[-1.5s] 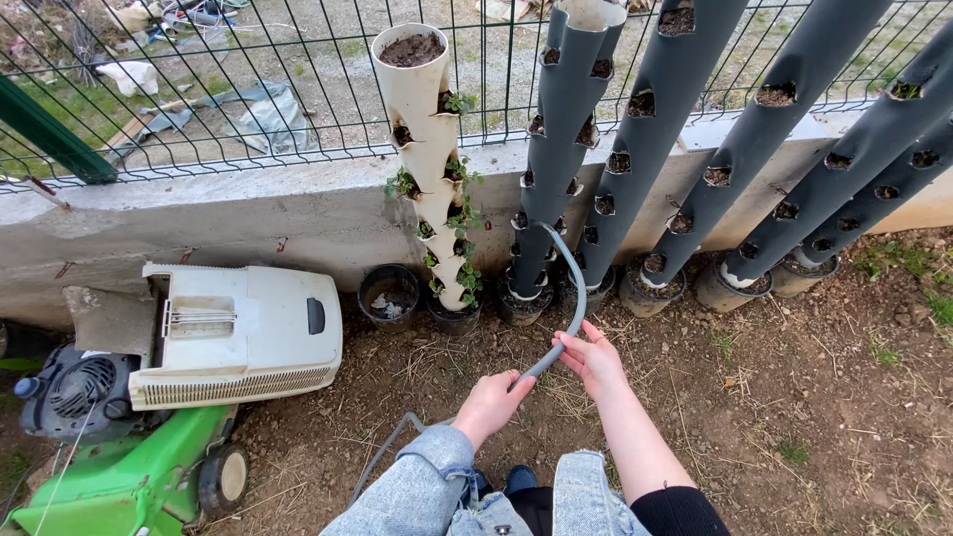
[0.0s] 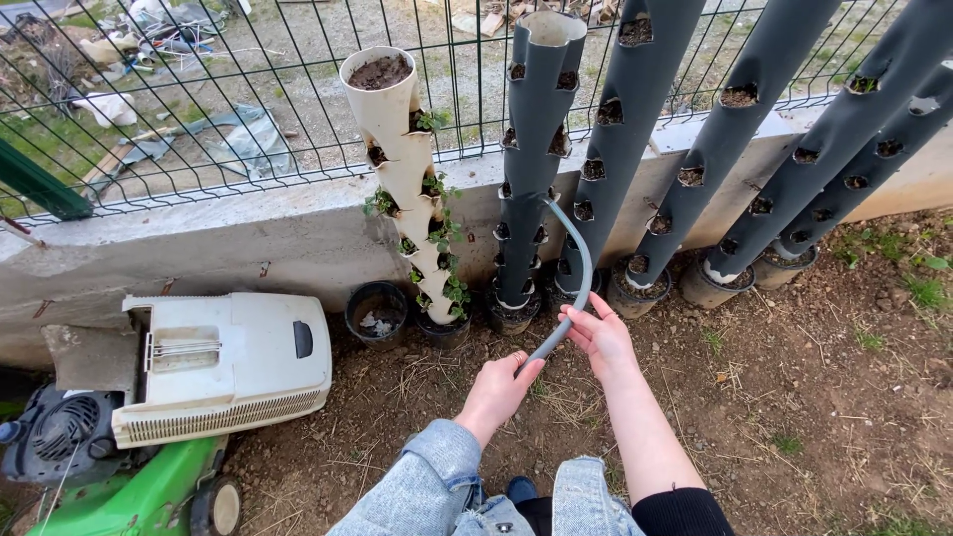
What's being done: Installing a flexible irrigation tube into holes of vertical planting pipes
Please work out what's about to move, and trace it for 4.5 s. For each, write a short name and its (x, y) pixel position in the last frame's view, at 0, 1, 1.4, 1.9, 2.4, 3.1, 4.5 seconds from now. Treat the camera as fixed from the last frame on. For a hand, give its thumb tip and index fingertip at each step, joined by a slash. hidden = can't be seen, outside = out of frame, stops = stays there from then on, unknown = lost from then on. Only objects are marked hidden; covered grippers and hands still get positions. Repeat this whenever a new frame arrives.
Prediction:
gray garden hose: (582, 296) (587, 295) (582, 294) (570, 290) (566, 289) (567, 289) (600, 255)
left hand: (543, 365)/(536, 372) (548, 361)/(539, 371) (544, 362)/(534, 369) (534, 359)/(526, 365) (527, 359)/(521, 369) (530, 361)/(524, 371) (558, 331)/(547, 331)
right hand: (566, 310)/(588, 293) (571, 309)/(594, 293) (565, 307)/(588, 291) (556, 305)/(579, 287) (550, 306)/(572, 287) (552, 305)/(574, 285) (584, 273)/(605, 249)

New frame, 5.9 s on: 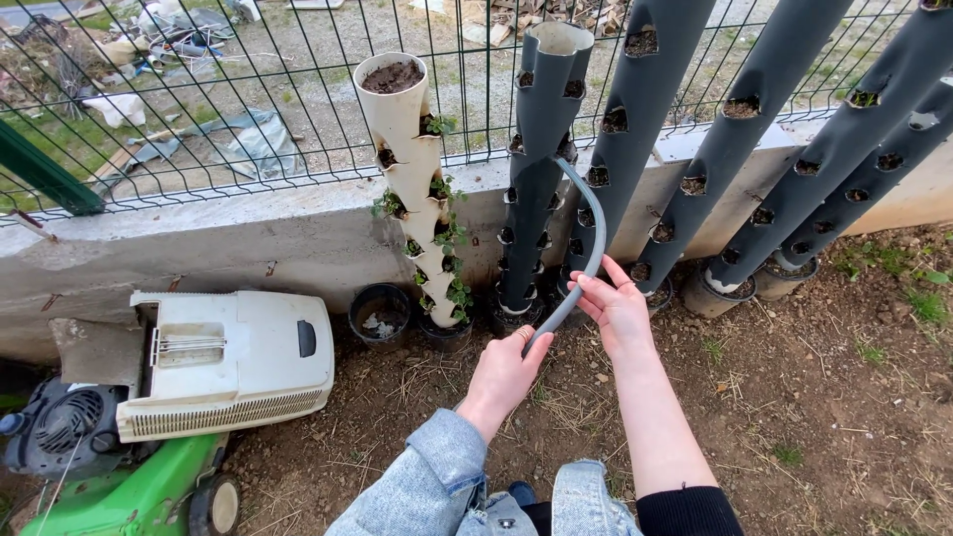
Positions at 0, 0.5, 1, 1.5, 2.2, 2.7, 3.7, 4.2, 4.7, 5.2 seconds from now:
gray garden hose: (596, 259) (582, 252) (584, 252) (594, 239) (619, 214) (626, 208) (626, 204) (624, 201) (629, 194) (632, 171)
left hand: (552, 336)/(541, 338) (540, 335)/(525, 334) (542, 334)/(528, 334) (549, 329)/(535, 330) (566, 307)/(557, 312) (575, 299)/(562, 301) (575, 294)/(563, 296) (575, 292)/(562, 296) (576, 286)/(564, 293) (577, 269)/(563, 274)
right hand: (579, 280)/(600, 255) (565, 276)/(586, 252) (565, 276)/(588, 250) (575, 268)/(596, 243) (600, 243)/(622, 214) (607, 233)/(629, 205) (607, 228)/(630, 200) (605, 226)/(627, 199) (610, 220)/(632, 192) (613, 198)/(635, 167)

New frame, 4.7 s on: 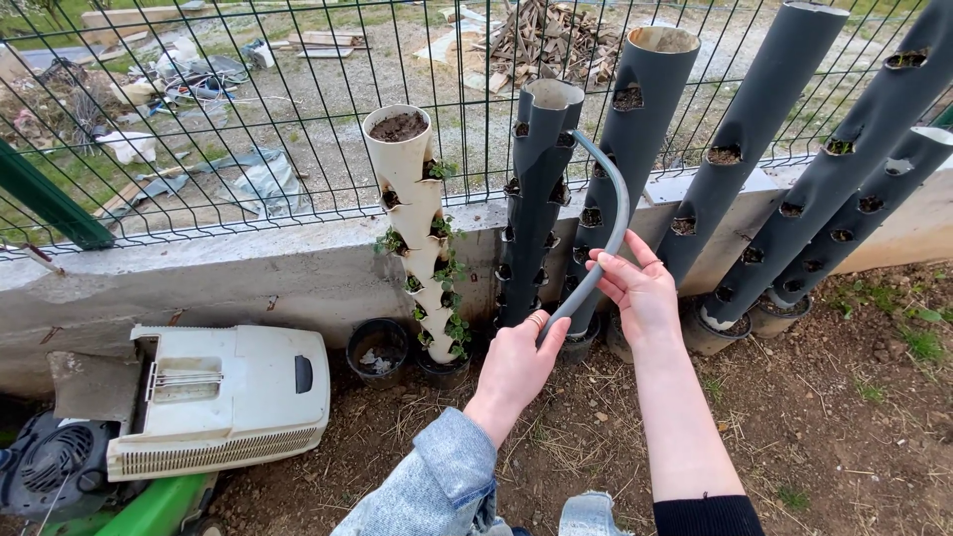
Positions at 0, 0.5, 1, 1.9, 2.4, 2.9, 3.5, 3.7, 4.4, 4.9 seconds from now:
gray garden hose: (618, 234) (619, 212) (612, 199) (608, 199) (609, 196) (608, 195) (609, 194) (610, 193) (612, 195) (607, 223)
left hand: (568, 321)/(557, 327) (569, 304)/(556, 309) (561, 287)/(550, 292) (559, 288)/(550, 295) (558, 288)/(549, 296) (559, 286)/(550, 295) (558, 286)/(550, 296) (558, 286)/(549, 294) (560, 289)/(549, 295) (556, 314)/(545, 322)
right hand: (601, 258)/(621, 231) (603, 237)/(623, 208) (596, 220)/(617, 190) (591, 219)/(616, 191) (589, 219)/(614, 191) (588, 218)/(613, 191) (589, 217)/(614, 190) (590, 216)/(616, 189) (590, 218)/(618, 191) (585, 243)/(614, 217)

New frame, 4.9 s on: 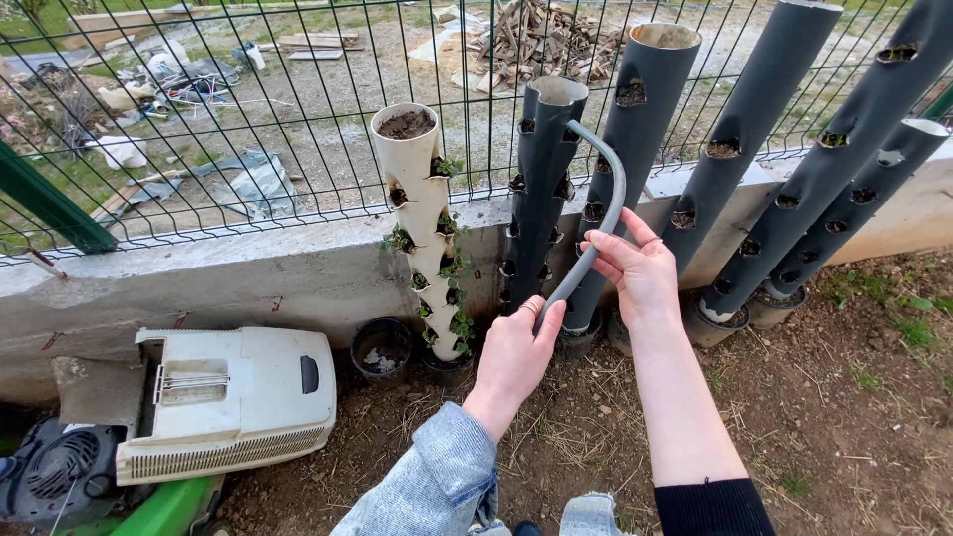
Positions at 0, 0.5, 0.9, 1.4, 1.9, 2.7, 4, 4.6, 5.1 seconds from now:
gray garden hose: (614, 214) (606, 264) (612, 305) (643, 336) (672, 350) (683, 369) (672, 375) (666, 379) (657, 383)
left hand: (567, 304)/(555, 313) (557, 350)/(550, 362) (563, 381)/(554, 390) (594, 400)/(574, 422) (623, 407)/(606, 427) (644, 421)/(633, 444) (658, 423)/(645, 448) (654, 425)/(644, 451) (648, 430)/(636, 454)
right hand: (592, 235)/(618, 210) (584, 284)/(614, 261) (590, 319)/(617, 301) (626, 352)/(641, 336) (652, 368)/(662, 357) (667, 386)/(675, 381) (662, 397)/(664, 392) (658, 400)/(655, 395) (650, 403)/(647, 397)

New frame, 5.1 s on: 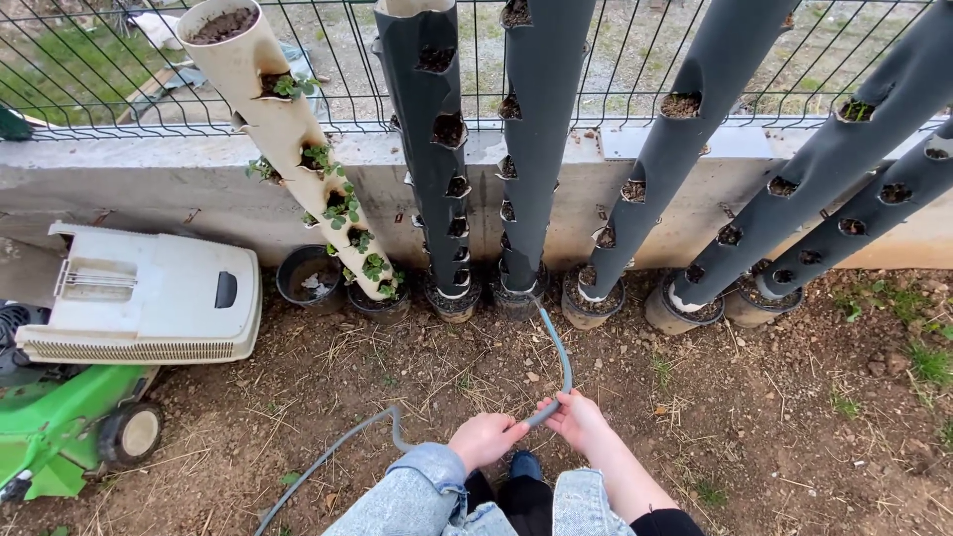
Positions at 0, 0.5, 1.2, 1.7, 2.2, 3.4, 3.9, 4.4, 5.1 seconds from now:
gray garden hose: (567, 377) (562, 371) (554, 367) (553, 367) (556, 373) (572, 378) (579, 374) (581, 369) (582, 360)
right hand: (559, 395)/(565, 387) (555, 390)/(562, 383) (546, 384)/(560, 378) (546, 384)/(560, 377) (546, 390)/(556, 384) (562, 398)/(569, 389) (568, 395)/(577, 385) (570, 393)/(585, 382) (571, 384)/(585, 373)

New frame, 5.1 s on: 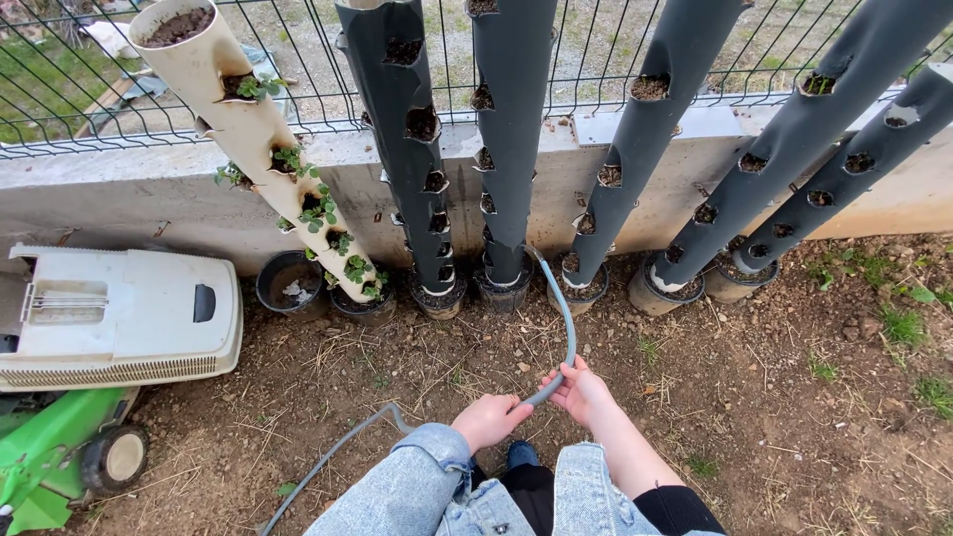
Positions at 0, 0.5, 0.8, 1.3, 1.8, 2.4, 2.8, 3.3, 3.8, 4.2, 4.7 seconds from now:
gray garden hose: (572, 342) (574, 342) (574, 341) (572, 341) (564, 339) (553, 332) (552, 329) (553, 330) (556, 329) (561, 330) (567, 327)
right hand: (562, 367)/(575, 356) (563, 367)/(577, 355) (564, 365)/(574, 352) (563, 365)/(576, 353) (557, 364)/(570, 352) (549, 359)/(558, 344) (545, 357)/(556, 342) (546, 357)/(555, 340) (549, 357)/(557, 340) (553, 357)/(563, 340) (559, 354)/(566, 336)

